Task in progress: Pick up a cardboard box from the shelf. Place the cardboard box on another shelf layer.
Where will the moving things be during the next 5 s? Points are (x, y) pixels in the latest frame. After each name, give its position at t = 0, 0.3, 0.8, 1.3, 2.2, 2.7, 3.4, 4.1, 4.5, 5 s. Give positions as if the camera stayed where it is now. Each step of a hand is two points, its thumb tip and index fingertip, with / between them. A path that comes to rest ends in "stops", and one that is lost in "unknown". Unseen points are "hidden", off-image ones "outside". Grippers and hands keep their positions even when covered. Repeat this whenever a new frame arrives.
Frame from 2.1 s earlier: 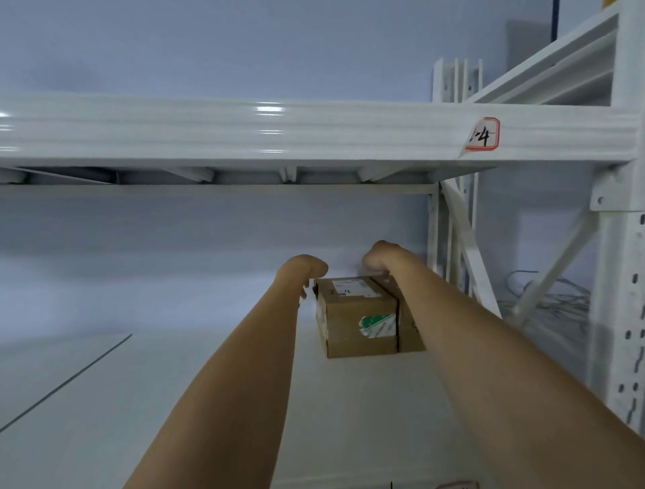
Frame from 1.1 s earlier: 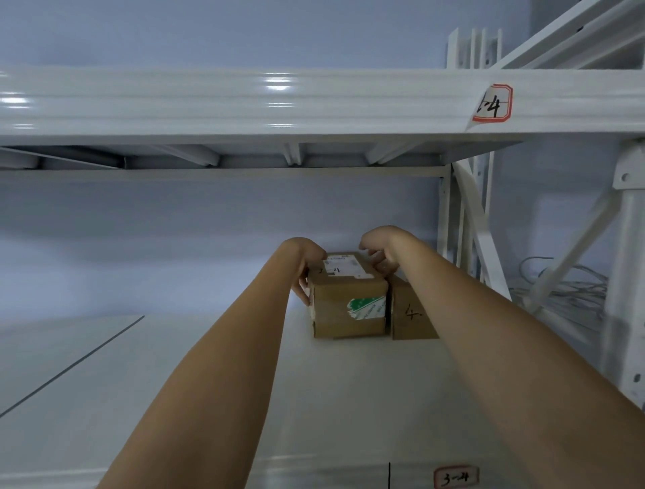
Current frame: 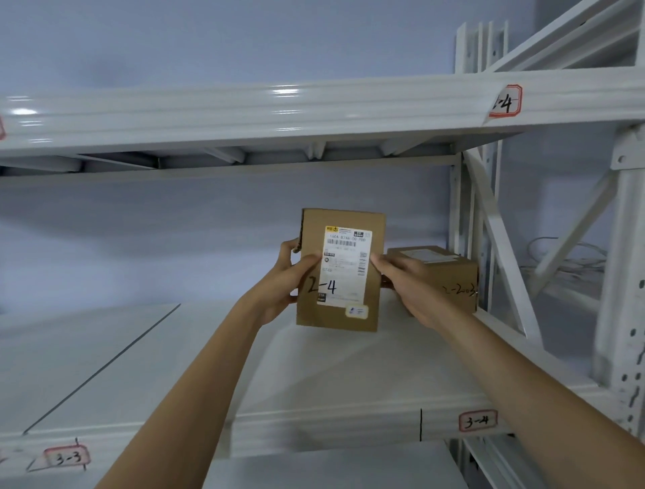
cardboard box with green tape, marked 2-4: (341, 270) (353, 265) (345, 268) (333, 288) (204, 484) hidden outside outside outside outside
left hand: (320, 253)/(308, 243) (320, 247)/(313, 238) (310, 264)/(301, 242) (292, 286)/(306, 287) outside/(153, 467) unknown
right hand: (369, 256)/(360, 261) (385, 251)/(377, 257) (379, 254)/(363, 261) (373, 274)/(352, 283) (309, 451)/(266, 438) unknown

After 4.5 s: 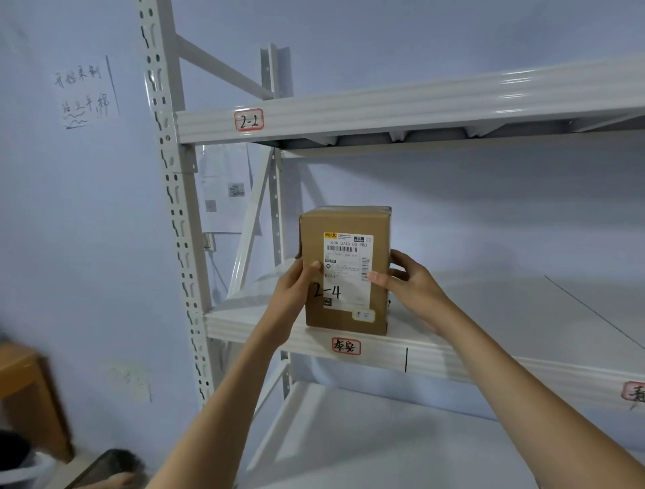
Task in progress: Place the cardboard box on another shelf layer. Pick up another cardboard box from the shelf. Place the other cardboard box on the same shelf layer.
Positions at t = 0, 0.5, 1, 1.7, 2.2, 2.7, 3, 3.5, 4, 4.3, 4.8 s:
left hand: (317, 263)/(327, 257) (318, 268)/(326, 261) (322, 345)/(296, 336) outside outside outside outside outside outside outside outside
right hand: (366, 272)/(375, 252) (366, 276)/(388, 253) (447, 332)/(468, 291) outside outside outside outside outside outside outside outside

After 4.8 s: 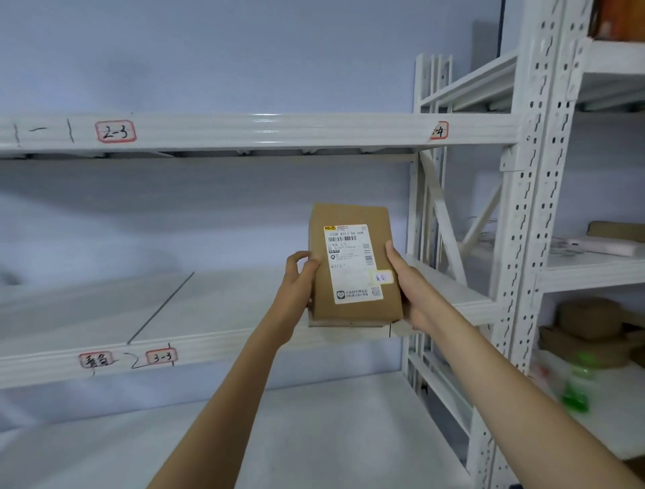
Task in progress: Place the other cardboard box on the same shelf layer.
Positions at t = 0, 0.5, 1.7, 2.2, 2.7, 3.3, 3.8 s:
cardboard box marked 4-2-2-3: (354, 264) (371, 295) (67, 380) outside (69, 272) (79, 286) (75, 287)
left hand: (314, 254)/(315, 252) (330, 289)/(328, 278) outside/(23, 349) outside (25, 266)/(45, 256) (40, 288)/(60, 271) (18, 297)/(38, 277)
right hand: (384, 242)/(362, 260) (402, 280)/(383, 287) (118, 349)/(115, 343) (45, 307)/(61, 304) (100, 257)/(108, 254) (99, 276)/(112, 265) (71, 274)/(132, 252)

